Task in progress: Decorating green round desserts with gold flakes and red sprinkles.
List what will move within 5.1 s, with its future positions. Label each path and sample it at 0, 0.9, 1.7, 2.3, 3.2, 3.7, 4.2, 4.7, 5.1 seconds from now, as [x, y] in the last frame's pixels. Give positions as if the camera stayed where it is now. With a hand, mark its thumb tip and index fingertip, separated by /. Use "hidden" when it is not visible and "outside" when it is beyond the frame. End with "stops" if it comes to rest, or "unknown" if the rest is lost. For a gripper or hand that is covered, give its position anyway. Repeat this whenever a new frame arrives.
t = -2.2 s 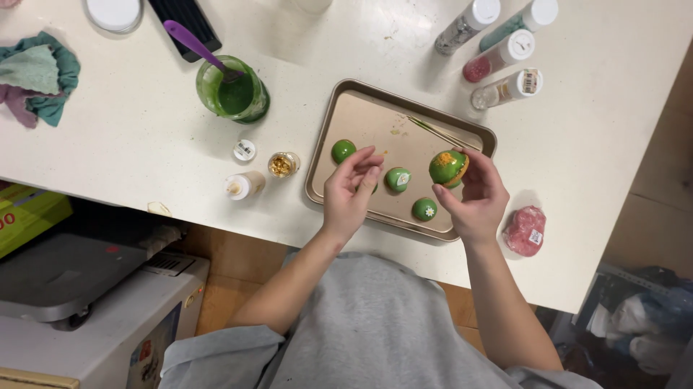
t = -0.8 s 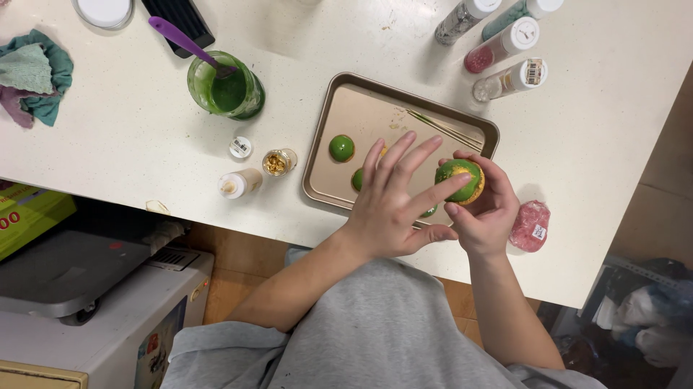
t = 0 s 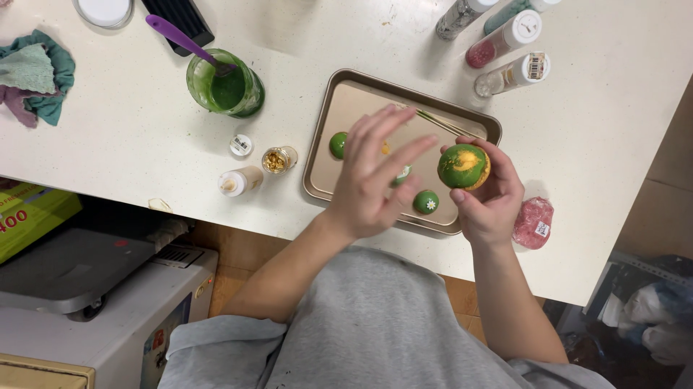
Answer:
green dome dessert with gold patch: [463, 166] [448, 170] [468, 181] [466, 183] [458, 180] [466, 188] [465, 193] stops
left hand: [418, 177]/[432, 138] [452, 212]/[461, 171] [448, 229]/[456, 172] [471, 243]/[483, 194] [468, 246]/[476, 184] [456, 239]/[458, 171] [460, 247]/[464, 180] [457, 252]/[461, 188] [446, 233]/[441, 163]
right hand: [454, 191]/[476, 142] [439, 195]/[459, 142] [469, 210]/[476, 151] [462, 213]/[475, 155] [455, 211]/[466, 153] [461, 216]/[473, 159] [457, 223]/[472, 164] [458, 225]/[476, 166] [457, 226]/[478, 169]

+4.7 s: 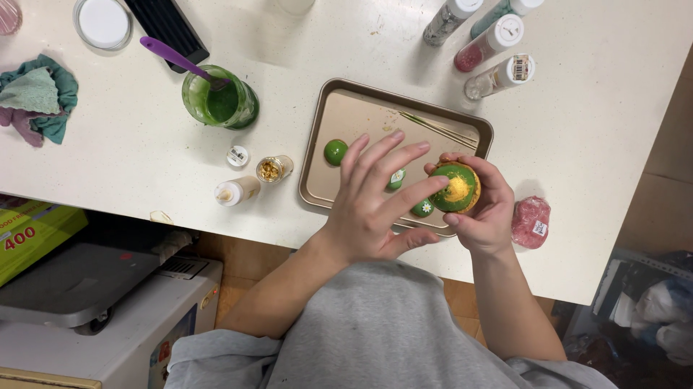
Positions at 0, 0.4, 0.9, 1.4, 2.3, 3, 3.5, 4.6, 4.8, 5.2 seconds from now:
green dome dessert with gold patch: [454, 187] [453, 191] [438, 213] [407, 238] [349, 245] [348, 253] [347, 248] [391, 251] [393, 248] [398, 252]
left hand: [442, 242]/[444, 179] [432, 224]/[424, 157] [365, 172]/[405, 165] [356, 239]/[370, 192] [334, 318]/[343, 237] [284, 323]/[312, 252] [314, 322]/[340, 247] [377, 300]/[392, 235] [386, 318]/[406, 260] [380, 334]/[405, 280]
right hand: [446, 218]/[462, 159] [446, 219]/[463, 163] [433, 239]/[441, 184] [413, 263]/[411, 202] [347, 263]/[367, 214] [350, 275]/[368, 216] [349, 271]/[367, 215] [385, 271]/[404, 218] [389, 268]/[409, 218] [399, 271]/[411, 221]

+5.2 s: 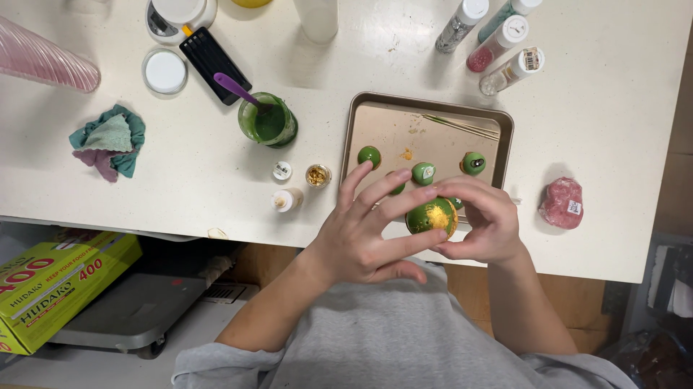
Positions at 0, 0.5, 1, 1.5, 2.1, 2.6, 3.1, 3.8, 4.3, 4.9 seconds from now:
green dome dessert with gold patch: [432, 217] [436, 221] [433, 224] [432, 223] [421, 185] [409, 146] [399, 133] [394, 131] stops
left hand: [426, 287]/[442, 237] [429, 285]/[441, 231] [426, 292]/[437, 243] [429, 284]/[442, 231] [374, 162]/[391, 151] [361, 137]/[369, 133] [362, 173]/[383, 171] [320, 222]/[330, 209] [297, 249]/[298, 251] [412, 219]/[418, 218]
right hand: [433, 241]/[440, 191] [435, 248]/[442, 193] [435, 250]/[436, 198] [435, 249]/[439, 196] [418, 207]/[431, 168] [412, 161]/[416, 132] [405, 149]/[405, 121] [375, 180]/[373, 188] [435, 219]/[424, 246] [512, 216]/[495, 235]

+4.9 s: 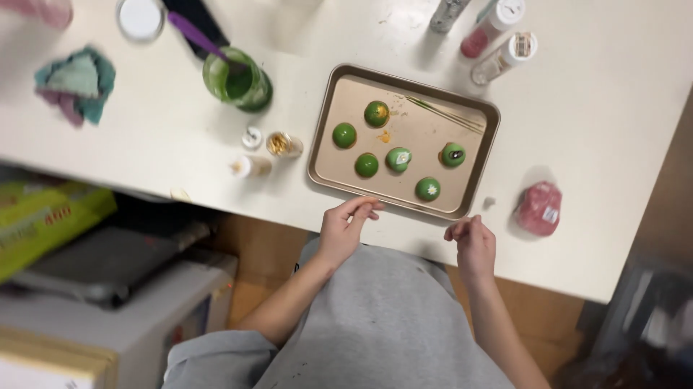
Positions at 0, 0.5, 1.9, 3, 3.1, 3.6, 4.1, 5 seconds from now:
clear jar of gold flakes: [284, 145] [284, 145] [284, 145] [284, 145] [284, 145] [305, 157] [339, 195] [329, 192]
left hand: [370, 204]/[377, 204] [343, 222]/[337, 216] [232, 186]/[233, 184] [276, 188]/[284, 185] [291, 186]/[287, 174] [246, 186]/[230, 167] [353, 215]/[345, 158] [318, 183]/[329, 153]
right hand: [478, 216]/[459, 234] [480, 194]/[474, 204] [384, 130]/[391, 85] [379, 206]/[376, 204] [363, 196]/[361, 198] [299, 171]/[307, 134] [350, 221]/[367, 166] [347, 209]/[353, 199]

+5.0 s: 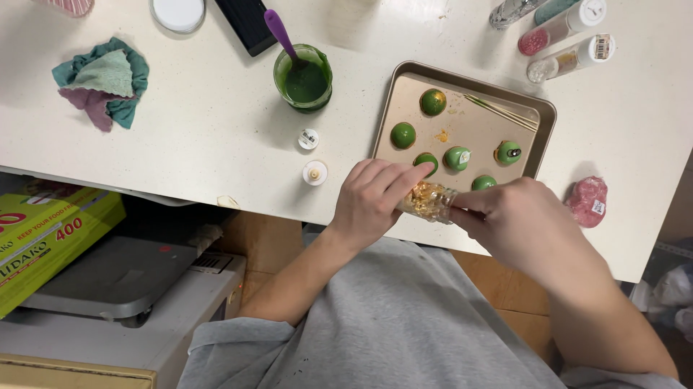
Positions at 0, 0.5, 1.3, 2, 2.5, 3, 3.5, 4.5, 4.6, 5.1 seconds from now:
clear jar of gold flakes: [427, 201] [425, 191] [400, 182] [366, 179] [357, 174] stops
piece of gold leaf: hidden [447, 193] [432, 188] [465, 181] [475, 213] [492, 212] [472, 204] [458, 193] [448, 191] [368, 175]
small scrap of gold leaf: hidden hidden hidden hidden hidden [465, 220] [362, 186] [375, 182] [372, 183] [336, 208]
left hand: [404, 191]/[429, 162] [419, 200]/[427, 158] [419, 201]/[399, 158] [387, 189]/[354, 159] [460, 231]/[448, 198] [466, 228]/[460, 222] [364, 191]/[359, 185] [378, 188]/[363, 172] [376, 190]/[361, 174] [339, 216]/[333, 209]
right hand: [451, 219]/[454, 208] [461, 194]/[455, 198] [447, 190]/[442, 195] [477, 180]/[472, 185] [497, 211]/[490, 215] [505, 207]/[498, 213] [480, 200]/[480, 206] [469, 190]/[469, 197] [459, 188]/[459, 196] [373, 180]/[375, 174]

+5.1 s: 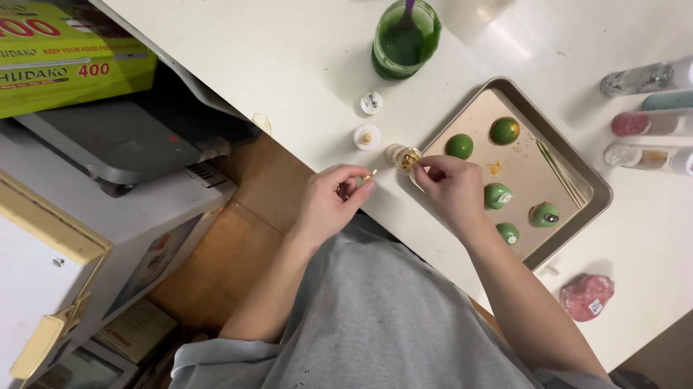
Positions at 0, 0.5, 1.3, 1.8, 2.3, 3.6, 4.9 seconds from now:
small scrap of gold leaf: [371, 174] [391, 170] [391, 169] [416, 165] hidden [429, 171] hidden
left hand: [371, 183]/[368, 174] [390, 178]/[388, 170] [398, 176]/[399, 166] [416, 169]/[419, 157] [415, 168]/[415, 163] [423, 171]/[423, 166] [428, 231]/[430, 224]
right hand: [416, 167]/[420, 163] [423, 177]/[421, 165] [428, 184]/[429, 169] [425, 175]/[427, 168] [433, 177]/[435, 173] [435, 176]/[435, 179] [501, 155]/[504, 149]

